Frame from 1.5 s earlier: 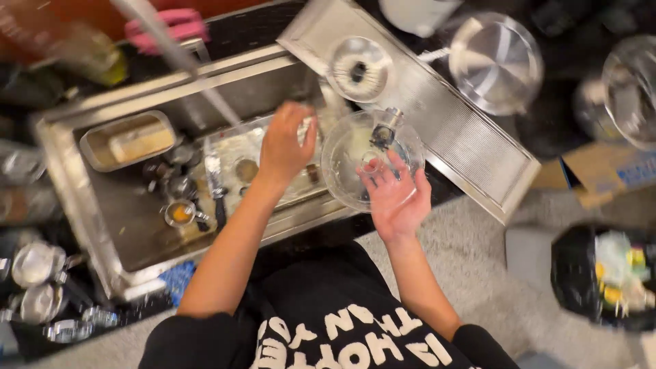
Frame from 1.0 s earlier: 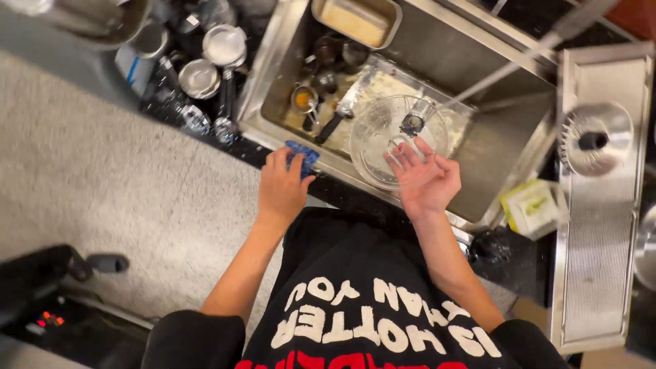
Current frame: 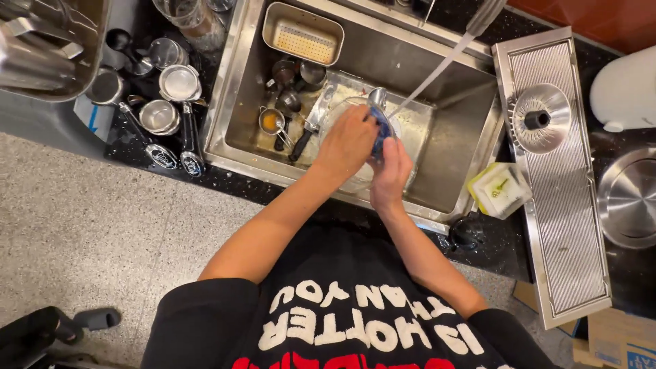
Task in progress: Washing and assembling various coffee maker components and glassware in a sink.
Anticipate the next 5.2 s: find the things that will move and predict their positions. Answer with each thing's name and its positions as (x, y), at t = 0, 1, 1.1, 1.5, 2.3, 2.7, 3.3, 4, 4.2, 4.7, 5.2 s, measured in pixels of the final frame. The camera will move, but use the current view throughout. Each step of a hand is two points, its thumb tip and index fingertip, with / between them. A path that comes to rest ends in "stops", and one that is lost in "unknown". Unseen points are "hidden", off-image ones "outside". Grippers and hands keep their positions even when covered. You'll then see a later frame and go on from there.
clear plastic juicer bowl with spout: (361, 138) (364, 128) (363, 127) (374, 120) (386, 97) (383, 123) (428, 104) (402, 119) (431, 91) (412, 117) (409, 106)
blue sponge: (380, 131) (372, 108) (364, 110) (365, 159) (230, 170) (255, 176) stops
left hand: (373, 129)/(369, 127) (377, 113)/(375, 122) (373, 110)/(379, 122) (348, 171)/(355, 156) (236, 187)/(229, 170) (346, 141)/(327, 119) (401, 92)/(404, 75) (404, 84)/(411, 72) (412, 73)/(431, 54) (382, 114)/(388, 110) (396, 73)/(398, 61)
right hand: (392, 141)/(378, 133) (387, 134)/(376, 123) (381, 139)/(378, 117) (428, 109)/(401, 100) (411, 112)/(397, 92) (408, 130)/(399, 112) (452, 118)/(473, 103) (404, 137)/(398, 121) (429, 124)/(437, 110) (454, 114)/(460, 103) (403, 120)/(402, 108)

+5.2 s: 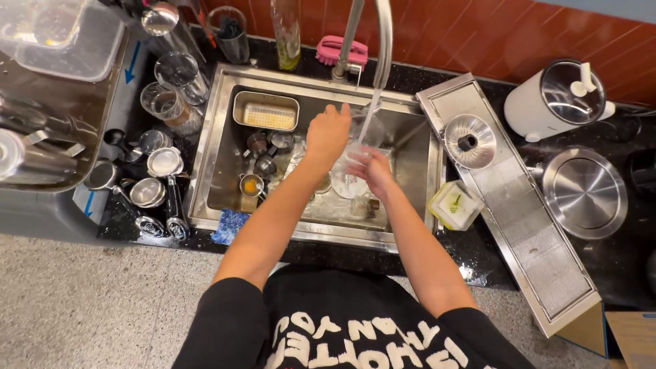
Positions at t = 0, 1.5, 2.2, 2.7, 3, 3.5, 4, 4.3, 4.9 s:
clear plastic juicer bowl with spout: (361, 144) (363, 142) (354, 156) (370, 158) (359, 162) (376, 190) (399, 179) (373, 187) (349, 200)
left hand: (341, 119)/(341, 111) (338, 108)/(338, 134) (333, 160)/(337, 154) (353, 142)/(360, 129) (355, 133)/(338, 134) (370, 90)/(374, 94) (356, 81)/(362, 80) (342, 167)/(344, 161) (320, 193)/(316, 173)
right hand: (360, 156)/(357, 147) (398, 129)/(383, 137) (372, 155)/(372, 121) (391, 160)/(391, 156) (361, 178)/(354, 175) (375, 203)/(368, 197) (374, 204)/(354, 194) (356, 214)/(333, 218) (391, 199)/(376, 202)

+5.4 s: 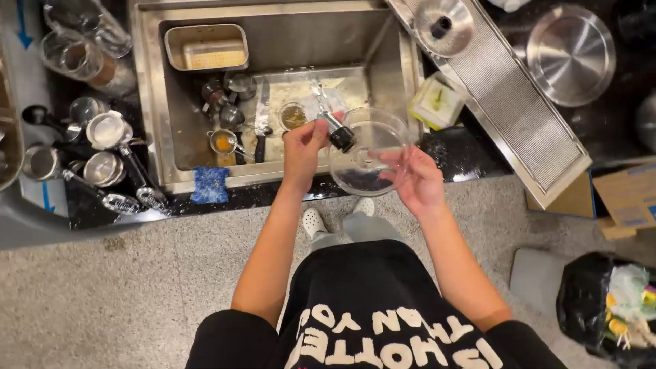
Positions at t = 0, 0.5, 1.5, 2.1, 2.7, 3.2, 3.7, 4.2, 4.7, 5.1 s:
clear plastic juicer bowl with spout: (369, 152) (449, 182) outside outside outside outside outside stops
black juicer reamer cone: hidden (445, 135) (585, 136) outside hidden hidden hidden (597, 251) (423, 286) (308, 245)
left hand: (324, 121)/(339, 118) (388, 129)/(396, 137) (575, 99)/(582, 122) outside outside outside outside (568, 234)/(579, 228) (398, 278)/(407, 267) (290, 236)/(300, 225)
right hand: (412, 154)/(401, 159) (496, 208)/(492, 214) outside outside outside outside outside (604, 207)/(596, 205) (421, 234)/(415, 234) (314, 195)/(307, 195)

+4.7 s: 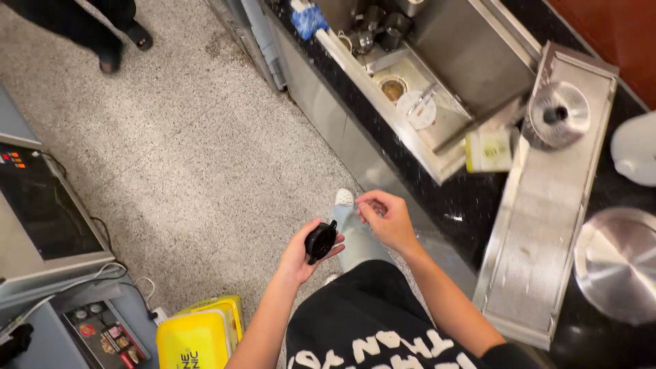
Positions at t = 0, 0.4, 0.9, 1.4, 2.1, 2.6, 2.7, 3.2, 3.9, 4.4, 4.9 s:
round metal juicer strainer: (558, 115) (558, 115) (558, 115) (514, 179) (531, 242) outside outside outside outside outside outside
black juicer reamer cone: (321, 242) (303, 138) (351, 106) (415, 133) (527, 253) outside outside outside outside outside outside
left hand: (315, 219)/(327, 227) (300, 121)/(311, 128) (360, 94)/(363, 106) (431, 123)/(428, 137) (547, 247)/(539, 258) outside outside outside outside outside outside
right hand: (361, 206)/(357, 203) (338, 124)/(334, 122) (388, 118)/(389, 116) (542, 184)/(529, 194) (583, 282)/(575, 281) outside outside outside outside outside outside

